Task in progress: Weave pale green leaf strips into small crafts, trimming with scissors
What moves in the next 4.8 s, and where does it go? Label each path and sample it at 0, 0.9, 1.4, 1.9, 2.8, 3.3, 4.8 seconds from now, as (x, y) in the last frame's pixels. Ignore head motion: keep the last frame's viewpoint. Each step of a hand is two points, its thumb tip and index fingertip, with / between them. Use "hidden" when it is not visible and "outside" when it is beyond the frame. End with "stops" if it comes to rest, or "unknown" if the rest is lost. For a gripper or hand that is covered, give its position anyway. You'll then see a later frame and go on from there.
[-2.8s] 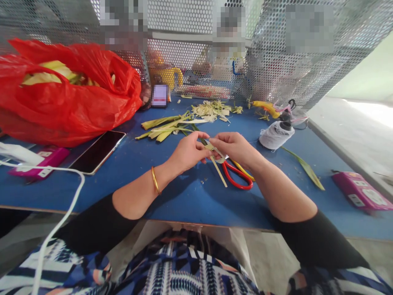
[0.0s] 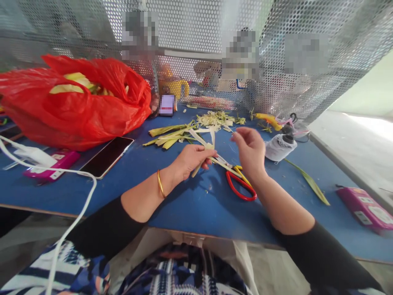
pale green woven leaf-strip craft: (210, 150) (205, 147) (204, 140) (204, 147) (214, 163) (217, 163) (204, 138)
left hand: (216, 152)/(216, 157) (212, 142)/(212, 144) (209, 139)/(210, 141) (213, 146)/(209, 148) (221, 166)/(223, 171) (227, 176)/(229, 180) (208, 138)/(213, 138)
right hand: (233, 133)/(234, 137) (207, 162)/(212, 168) (216, 149)/(215, 153) (215, 149)/(216, 159) (216, 143)/(220, 146) (210, 152)/(214, 158) (255, 138)/(243, 143)

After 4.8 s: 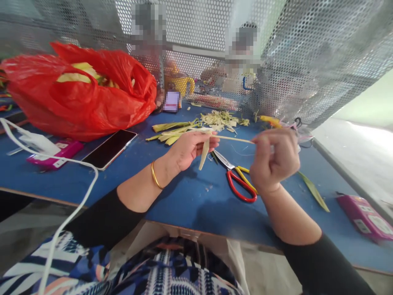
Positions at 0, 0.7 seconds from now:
left hand: (212, 136)/(217, 136) (220, 140)/(218, 140)
right hand: (261, 138)/(248, 143) (210, 152)/(215, 165)

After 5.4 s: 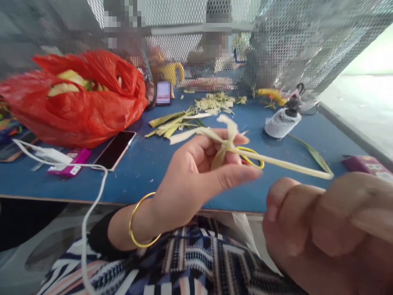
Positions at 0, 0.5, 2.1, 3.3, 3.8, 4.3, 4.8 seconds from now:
pale green woven leaf-strip craft: (227, 145) (196, 125) (203, 131) (212, 138) (201, 132) stops
left hand: (274, 174)/(249, 145) (201, 120)/(201, 124) (207, 116)/(212, 131) (219, 147)/(219, 154) (203, 129)/(207, 132) (207, 128)/(210, 125) (207, 129)/(208, 126)
right hand: (310, 235)/(298, 239) (202, 130)/(203, 135) unknown

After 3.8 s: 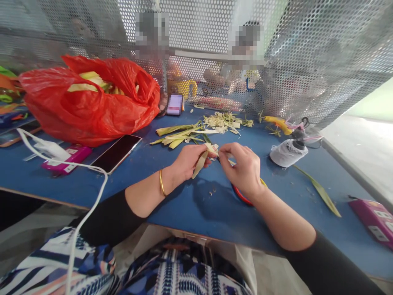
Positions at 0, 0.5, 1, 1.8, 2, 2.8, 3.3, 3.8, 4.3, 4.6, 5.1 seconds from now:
pale green woven leaf-strip craft: (209, 152) (211, 151) (209, 151) (207, 146) (204, 146) (218, 152) (213, 153) (214, 152) (215, 154) (215, 153) (218, 158)
left hand: (211, 148)/(215, 153) (216, 149)/(220, 146) (216, 149)/(217, 146) (214, 147)/(212, 145) (209, 144)/(203, 145) (225, 160)/(219, 161) (212, 153)/(208, 148) (212, 155)/(209, 151) (214, 156)/(211, 152) (216, 159)/(214, 154) (221, 166)/(221, 162)
right hand: (222, 152)/(220, 156) (221, 151)/(218, 155) (210, 161)/(207, 165) (215, 151)/(219, 155) (217, 155)/(213, 152) (220, 153)/(224, 157) (225, 157)/(219, 157) (220, 153)/(222, 161) (221, 158)/(224, 164) (218, 156)/(226, 164) (218, 153)/(218, 156)

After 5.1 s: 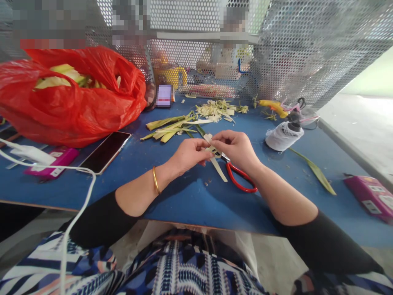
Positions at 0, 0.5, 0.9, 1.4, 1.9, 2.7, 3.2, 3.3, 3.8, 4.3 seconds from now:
pale green woven leaf-strip craft: (211, 147) (219, 156) (216, 153) (211, 147) (207, 140) (203, 138) (204, 140) (203, 139) (207, 146) (209, 154)
left hand: (214, 156)/(215, 152) (223, 163)/(219, 167) (221, 159)/(219, 166) (215, 152)/(213, 159) (211, 141)/(211, 148) (208, 139)/(207, 141) (211, 141)/(204, 145) (211, 140)/(203, 146) (211, 138)/(209, 150) (219, 154)/(216, 162)
right hand: (211, 142)/(211, 146) (225, 129)/(229, 134) (217, 132)/(218, 136) (213, 132)/(217, 140) (224, 128)/(223, 126) (201, 162)/(194, 162) (208, 145)/(210, 152) (209, 146)/(212, 155) (211, 132)/(217, 144) (216, 132)/(219, 131)

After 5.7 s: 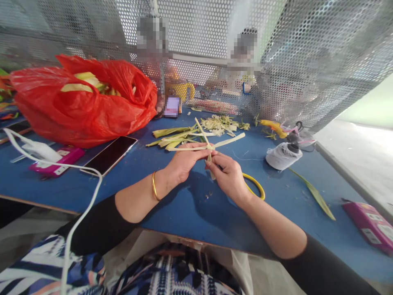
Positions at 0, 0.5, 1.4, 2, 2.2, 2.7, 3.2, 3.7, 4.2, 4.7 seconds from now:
pale green woven leaf-strip craft: (209, 149) (209, 148) (209, 153) (213, 156) (209, 151) (207, 149) (215, 160) (223, 164) (219, 158) (213, 153)
left hand: (216, 152)/(215, 147) (214, 150)/(213, 146) (214, 149)/(214, 157) (217, 158)/(216, 164) (214, 152)/(213, 157) (210, 147)/(210, 152) (216, 153)/(213, 159) (212, 146)/(213, 147) (223, 163)/(221, 169) (214, 151)/(215, 160)
right hand: (206, 161)/(208, 173) (207, 162)/(209, 174) (237, 135)/(234, 143) (231, 140)/(232, 146) (240, 133)/(239, 139) (212, 154)/(214, 166) (216, 151)/(219, 157) (224, 149)/(227, 157) (219, 154)/(221, 161) (225, 152)/(223, 156)

